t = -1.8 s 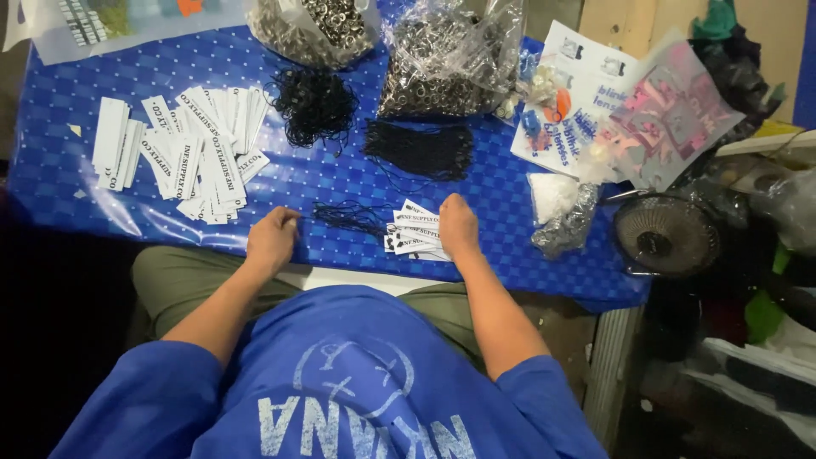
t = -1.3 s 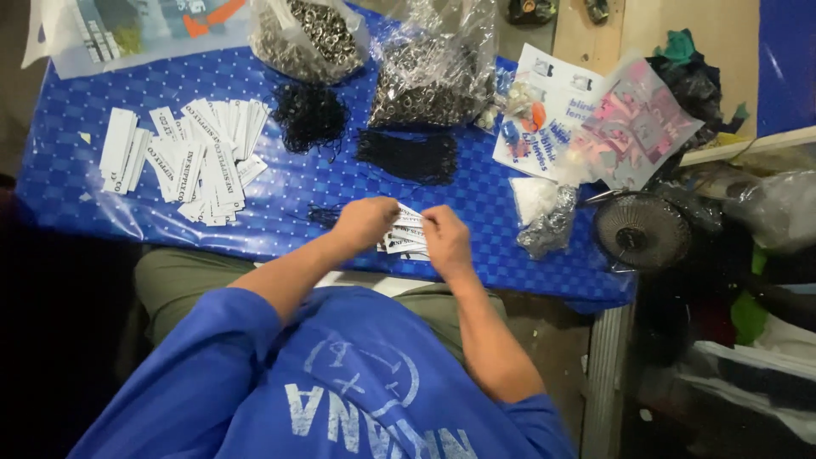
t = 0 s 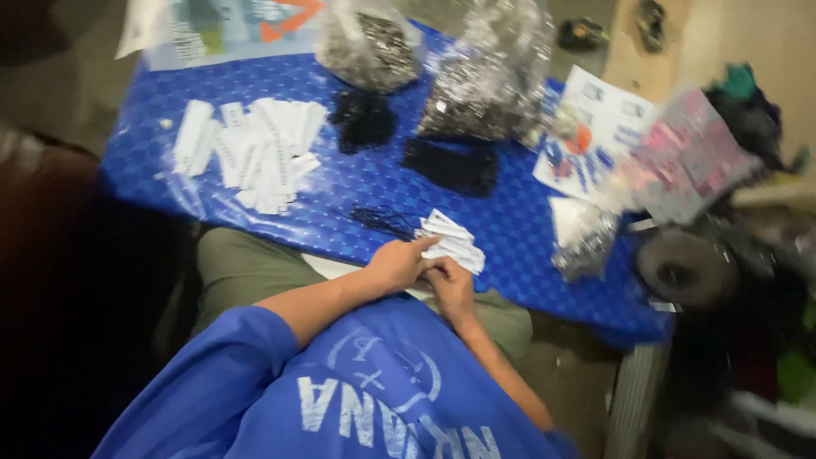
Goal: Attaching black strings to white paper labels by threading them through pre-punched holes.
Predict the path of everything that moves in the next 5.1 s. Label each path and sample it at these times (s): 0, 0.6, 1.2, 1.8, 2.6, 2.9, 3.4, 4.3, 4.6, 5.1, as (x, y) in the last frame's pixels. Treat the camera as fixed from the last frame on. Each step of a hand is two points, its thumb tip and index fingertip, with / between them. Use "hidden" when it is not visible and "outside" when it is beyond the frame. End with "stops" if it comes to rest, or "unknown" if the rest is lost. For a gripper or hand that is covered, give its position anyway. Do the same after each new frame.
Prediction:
white printed paper label: hidden hidden (253, 140) (386, 207) (413, 238) (408, 234) (419, 250) (419, 247) (422, 241) (455, 241)
thin black string: (430, 259) (457, 256) (470, 246) (443, 240) (422, 237) (420, 238) (423, 233) (413, 234) (401, 217) (379, 218)
left hand: (433, 260)/(438, 240) (286, 177)/(258, 172) (248, 162)/(244, 168) (365, 228)/(367, 206) (420, 232)/(418, 214) (409, 219)/(406, 220) (417, 240)/(424, 226) (415, 230)/(418, 239) (392, 209)/(395, 212) (339, 202)/(335, 209)
right hand: (426, 271)/(425, 265) (466, 253)/(461, 265) (480, 242)/(474, 251) (445, 242)/(441, 251) (427, 234)/(425, 244) (423, 238)/(421, 245) (430, 231)/(430, 242) (420, 235)/(420, 241) (424, 251)/(425, 238) (472, 248)/(475, 244)

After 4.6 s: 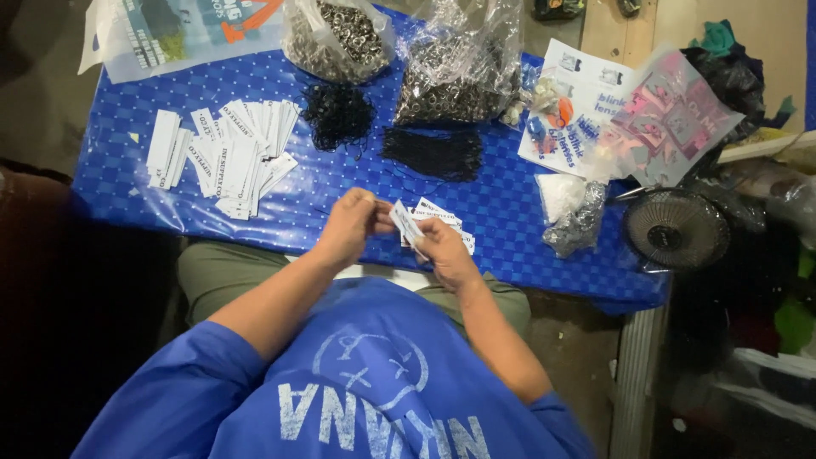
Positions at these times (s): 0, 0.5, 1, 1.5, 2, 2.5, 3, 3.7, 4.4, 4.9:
white printed paper label: (409, 229) (445, 227) (433, 228) (434, 230) (434, 230) (434, 230) (434, 230) hidden hidden hidden
white printed paper label: hidden hidden hidden hidden hidden hidden hidden hidden (232, 166) (393, 238)
thin black string: (385, 208) (366, 211) (362, 211) (367, 214) hidden hidden hidden hidden hidden hidden
thin black string: hidden hidden hidden hidden (443, 189) (430, 212) (418, 233) (429, 245) (441, 239) (404, 233)
left hand: (376, 200)/(378, 203) (324, 199)/(320, 206) (316, 214)/(319, 209) (314, 217)/(312, 201) (392, 207)/(396, 168) (383, 203)/(383, 205) (389, 236)/(396, 226) (300, 183)/(292, 166) (255, 192)/(249, 192) (374, 219)/(370, 227)
right hand: (413, 240)/(412, 227) (463, 232)/(466, 227) (467, 222)/(467, 224) (463, 196)/(469, 189) (444, 197)/(446, 205) (478, 215)/(476, 214) (436, 247)/(439, 232) (431, 244)/(428, 244) (442, 238)/(441, 239) (397, 240)/(395, 236)

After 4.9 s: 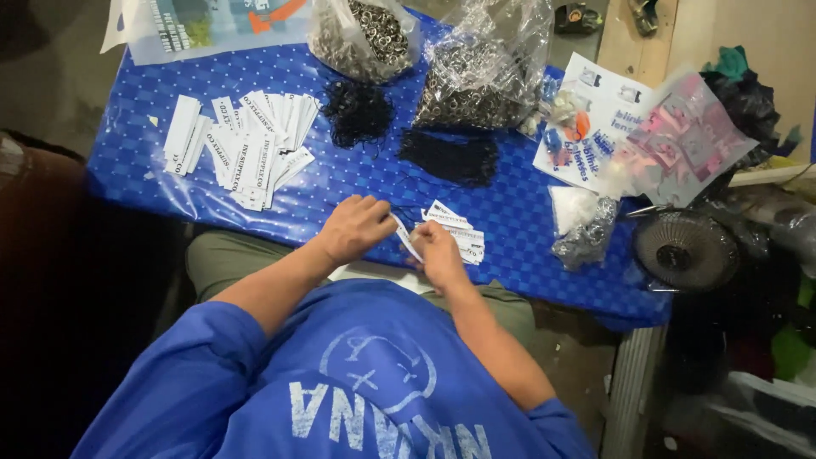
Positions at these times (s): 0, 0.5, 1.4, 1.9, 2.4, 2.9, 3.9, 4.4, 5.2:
white printed paper label: (405, 238) (402, 225) (412, 253) (422, 252) (418, 256) (434, 269) (440, 231) stops
thin black string: (416, 233) (416, 229) (416, 225) (416, 226) (411, 224) (406, 213) (376, 210) (383, 210) hidden
left hand: (389, 218)/(385, 225) (393, 213)/(396, 207) (409, 225)/(415, 222) (409, 221)/(418, 226) (410, 222)/(412, 229) (365, 182)/(374, 185) (335, 207)/(328, 211) (369, 239)/(378, 214) (413, 226)/(423, 187)
right hand: (408, 240)/(407, 236) (419, 232)/(419, 234) (416, 226)/(418, 232) (420, 228)/(422, 231) (411, 234)/(415, 232) (418, 259)/(420, 240) (457, 239)/(464, 233) (461, 207)/(470, 181) (458, 205)/(460, 210)

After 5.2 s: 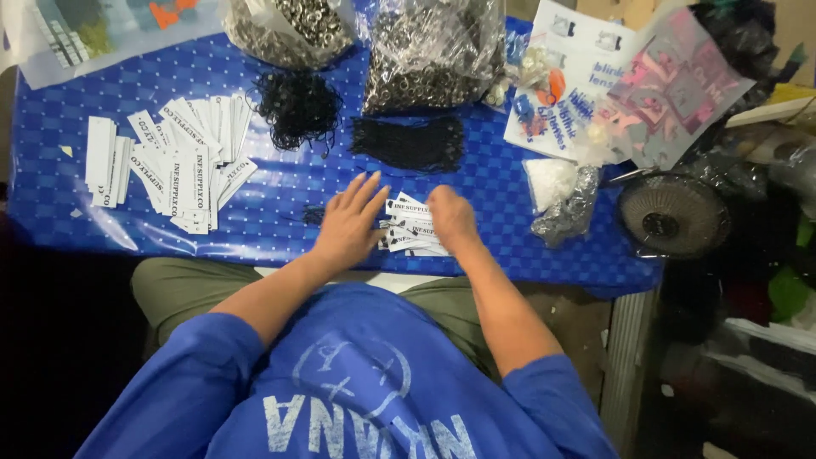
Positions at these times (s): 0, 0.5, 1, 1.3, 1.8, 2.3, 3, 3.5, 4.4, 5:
white printed paper label: hidden hidden hidden hidden hidden hidden (213, 161) (278, 194) (373, 257) (393, 271)
thin black string: (431, 189) (414, 215) (395, 240) (392, 247) (386, 266) (448, 242) (437, 250) (412, 239) (384, 241) (378, 243)
left hand: (384, 232)/(388, 190) (395, 216)/(400, 172) (347, 243)/(350, 243) (346, 247)/(345, 249) (386, 262)/(380, 271) (218, 207)/(197, 207) (219, 192)/(209, 198) (280, 207)/(274, 200) (375, 243)/(381, 232) (378, 237)/(382, 245)
right hand: (431, 200)/(434, 203) (424, 223)/(421, 221) (448, 249)/(447, 245) (436, 258)/(433, 253) (383, 271)/(381, 270) (454, 242)/(452, 242) (442, 250)/(438, 252) (410, 237)/(409, 238) (384, 242)/(384, 248) (383, 248)/(386, 252)

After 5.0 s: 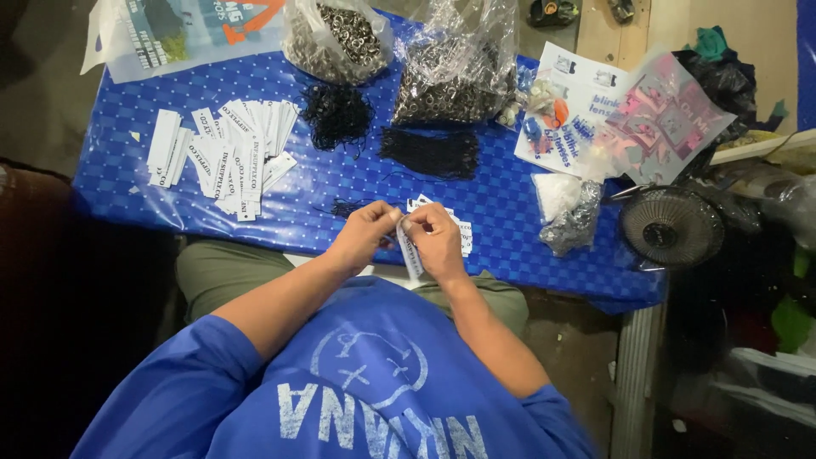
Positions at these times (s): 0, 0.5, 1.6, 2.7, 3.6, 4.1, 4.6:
white printed paper label: (409, 251) (405, 256) (415, 250) (428, 231) (435, 228) stops
thin black string: (399, 219) (400, 225) (402, 220) (361, 212) (365, 211) hidden hidden
thin black string: hidden hidden hidden hidden hidden (459, 187) (429, 201)
left hand: (399, 213)/(402, 222) (407, 223)/(403, 229) (401, 221)/(404, 224) (316, 188)/(316, 197) (306, 207)/(302, 195) (354, 211)/(351, 185) (391, 199)/(391, 195)
right hand: (404, 223)/(407, 225) (403, 227)/(408, 227) (409, 221)/(410, 229) (425, 241)/(437, 222) (460, 194)/(472, 178) (459, 195)/(460, 201) (467, 209)/(464, 205)

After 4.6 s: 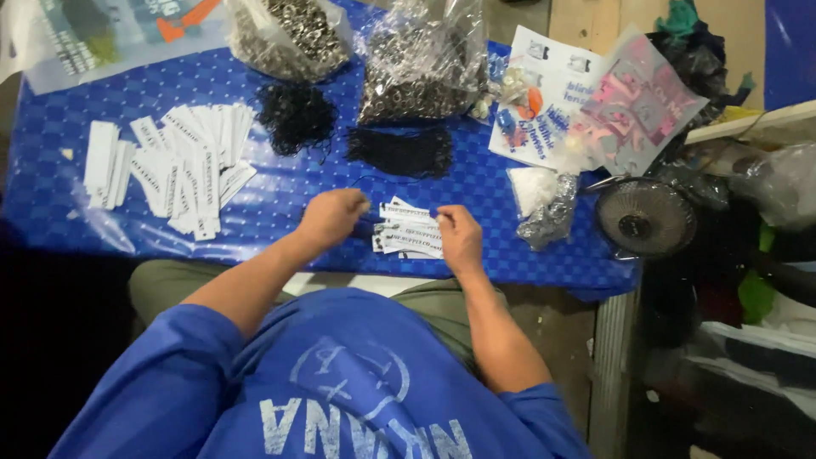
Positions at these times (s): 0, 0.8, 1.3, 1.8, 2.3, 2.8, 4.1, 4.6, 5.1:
white printed paper label: hidden hidden hidden (205, 160) (182, 162) (362, 246) (366, 264) (371, 229) (378, 230)
thin black string: (403, 209) (374, 257) (419, 237) (439, 231) (413, 237) (377, 238) (369, 234) (349, 206) (341, 218)
left hand: (364, 209)/(363, 204) (376, 254)/(366, 263) (222, 199)/(193, 199) (207, 188)/(199, 193) (209, 194)/(204, 195) (361, 268)/(367, 231) (360, 223)/(365, 228) (335, 199)/(346, 206) (317, 212)/(326, 214)
right hand: (443, 216)/(440, 213) (362, 266)/(365, 261) (420, 242)/(417, 239) (442, 235)/(440, 233) (413, 237)/(411, 238) (380, 232)/(376, 244) (367, 244)/(357, 233) (398, 235)/(362, 241) (398, 236)/(397, 231)

